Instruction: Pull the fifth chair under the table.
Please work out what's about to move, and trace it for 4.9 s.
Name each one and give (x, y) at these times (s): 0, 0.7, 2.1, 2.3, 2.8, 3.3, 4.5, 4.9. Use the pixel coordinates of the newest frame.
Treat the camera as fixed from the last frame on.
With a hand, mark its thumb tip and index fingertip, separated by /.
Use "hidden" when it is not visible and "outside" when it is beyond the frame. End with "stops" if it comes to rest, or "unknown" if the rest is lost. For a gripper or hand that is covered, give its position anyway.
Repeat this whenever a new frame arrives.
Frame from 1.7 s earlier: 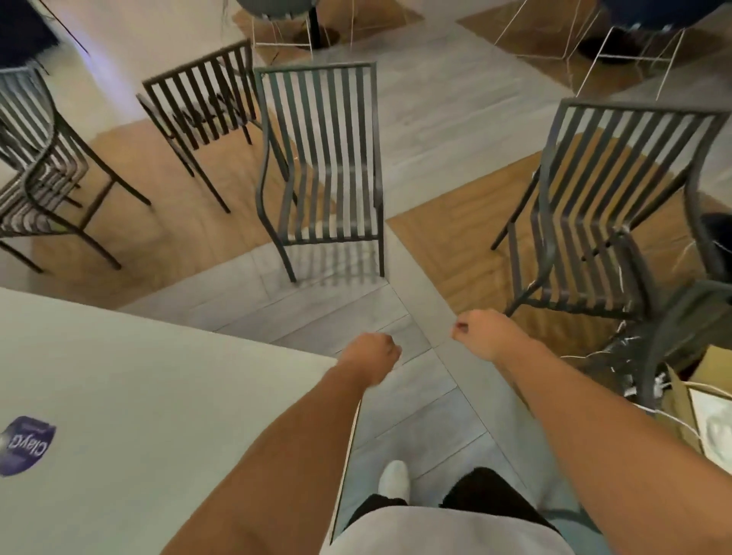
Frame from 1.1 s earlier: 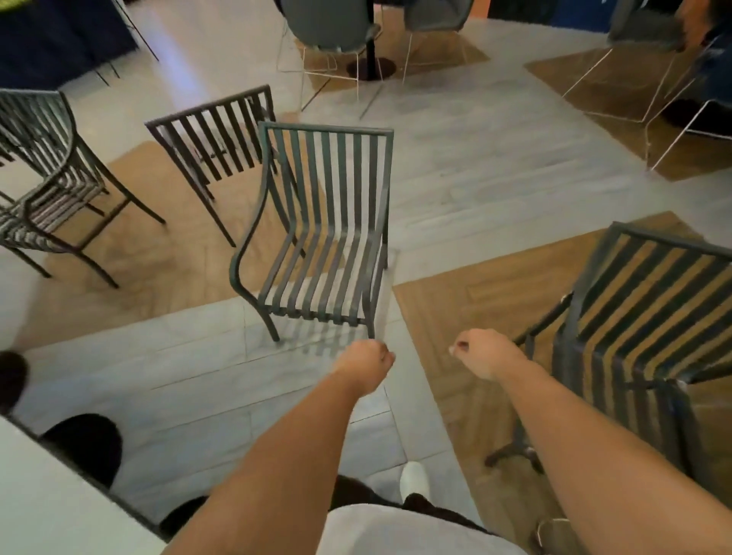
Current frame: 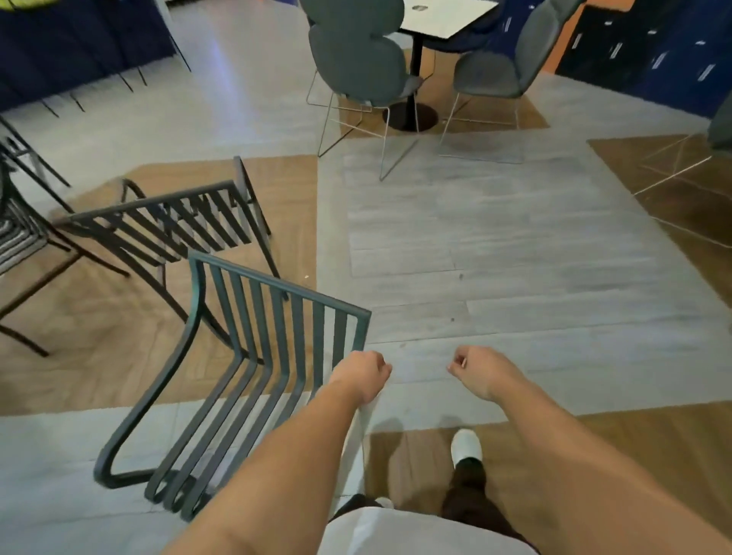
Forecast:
dark slatted metal armchair: (246, 383) (246, 383) (246, 383) (256, 395) (261, 392) (251, 419) outside outside
left hand: (387, 362)/(378, 371) (361, 256)/(361, 272) (248, 280)/(262, 285) (262, 269)/(277, 283) (298, 292)/(289, 299) (303, 340)/(287, 343) outside outside
right hand: (451, 364)/(459, 371) (403, 234)/(411, 235) (236, 275)/(233, 273) (252, 273)/(242, 277) (260, 280)/(249, 286) (252, 316)/(251, 322) (89, 529)/(96, 533) outside

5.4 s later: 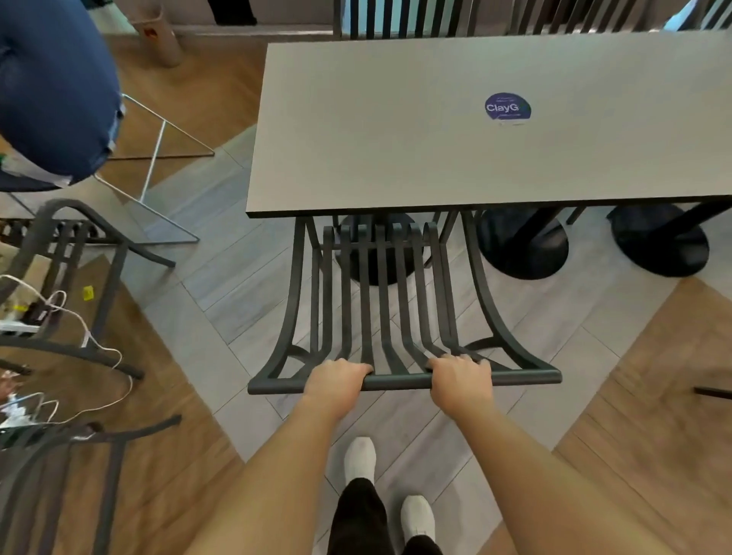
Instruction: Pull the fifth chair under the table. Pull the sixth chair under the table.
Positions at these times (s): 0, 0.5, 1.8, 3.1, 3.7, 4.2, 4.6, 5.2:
left hand: (348, 379)/(368, 367) (351, 358)/(369, 350) outside outside outside outside outside outside
right hand: (437, 380)/(432, 370) (423, 361)/(423, 349) outside outside outside outside outside outside

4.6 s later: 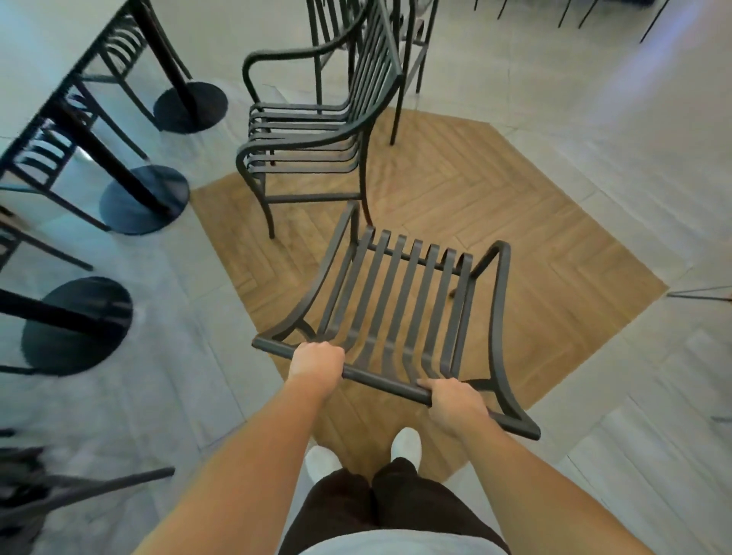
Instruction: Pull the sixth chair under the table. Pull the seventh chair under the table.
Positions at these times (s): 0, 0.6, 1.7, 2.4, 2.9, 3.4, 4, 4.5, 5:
dark slatted metal armchair: (398, 318) (305, 319) (194, 340) (131, 329) (99, 333) (95, 332) (84, 329) (79, 314) (79, 314)
left hand: (336, 366)/(331, 361) (246, 403)/(243, 402) (192, 410)/(194, 413) (83, 376)/(89, 377) (23, 364)/(32, 363) outside/(6, 361) outside (91, 178)/(88, 198) (273, 124)/(270, 141)
right hand: (435, 401)/(415, 377) (357, 380)/(335, 365) (240, 301)/(225, 318) (135, 272)/(118, 292) (82, 260)/(63, 280) (60, 257)/(49, 276) (12, 228)/(28, 227) (136, 151)/(151, 154) (316, 109)/(325, 111)

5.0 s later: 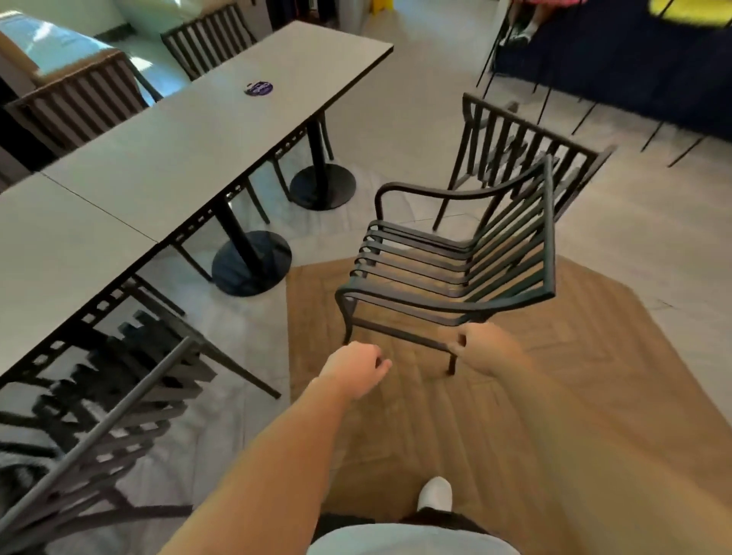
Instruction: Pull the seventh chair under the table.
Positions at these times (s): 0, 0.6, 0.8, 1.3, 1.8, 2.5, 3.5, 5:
dark slatted metal armchair: (457, 263) (457, 263) (457, 263) (457, 263) (451, 262) (446, 271) (346, 282) (292, 233)
left hand: (390, 359)/(380, 368) (501, 301)/(491, 306) (507, 260)/(498, 267) (518, 218)/(512, 227) (557, 220)/(536, 238) (546, 261)/(532, 259) (382, 299)/(382, 294) (323, 212)/(311, 214)
right hand: (447, 345)/(456, 349) (547, 289)/(555, 296) (554, 256)/(559, 263) (546, 200)/(548, 204) (563, 200)/(544, 203) (540, 218)/(527, 218) (416, 250)/(411, 250) (330, 194)/(332, 194)

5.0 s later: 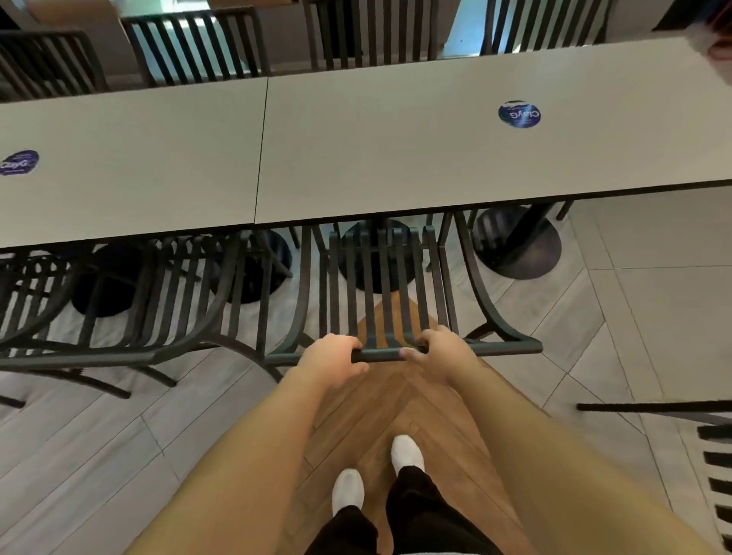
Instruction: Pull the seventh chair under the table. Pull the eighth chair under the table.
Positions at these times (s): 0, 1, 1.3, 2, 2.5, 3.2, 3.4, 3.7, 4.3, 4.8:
dark slatted metal armchair: (715, 469) (715, 469) (715, 469) outside outside outside outside outside outside outside
left hand: (366, 362)/(362, 344) (630, 513)/(609, 491) outside outside outside outside outside outside outside (730, 488)/(720, 479)
right hand: (401, 348)/(416, 339) outside outside outside outside outside outside outside outside outside

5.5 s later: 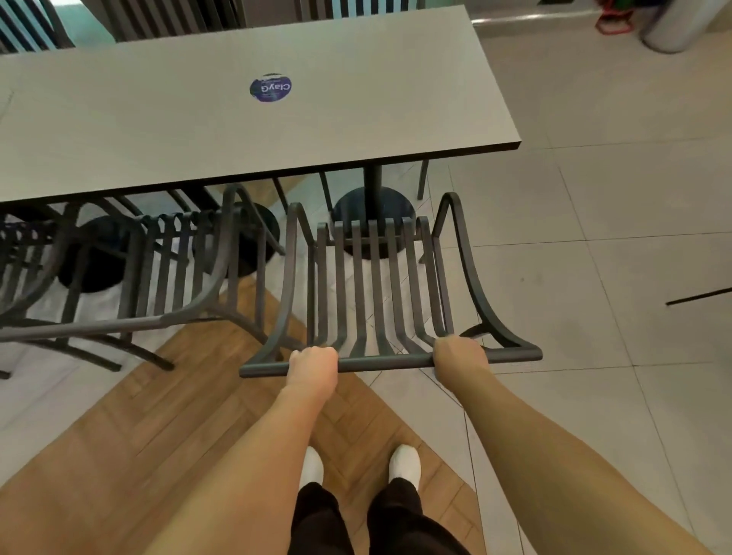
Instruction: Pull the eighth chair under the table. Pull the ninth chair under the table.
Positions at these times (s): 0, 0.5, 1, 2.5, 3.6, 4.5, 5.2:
dark slatted metal armchair: (377, 295) (378, 259) (359, 226) (478, 159) (478, 159) hidden hidden
left hand: (323, 365)/(329, 364) (326, 328)/(331, 326) (327, 298)/(330, 291) (588, 118)/(580, 139) outside outside outside
right hand: (444, 361)/(444, 353) (437, 318)/(438, 312) (433, 287)/(432, 277) (634, 131)/(636, 142) outside outside outside

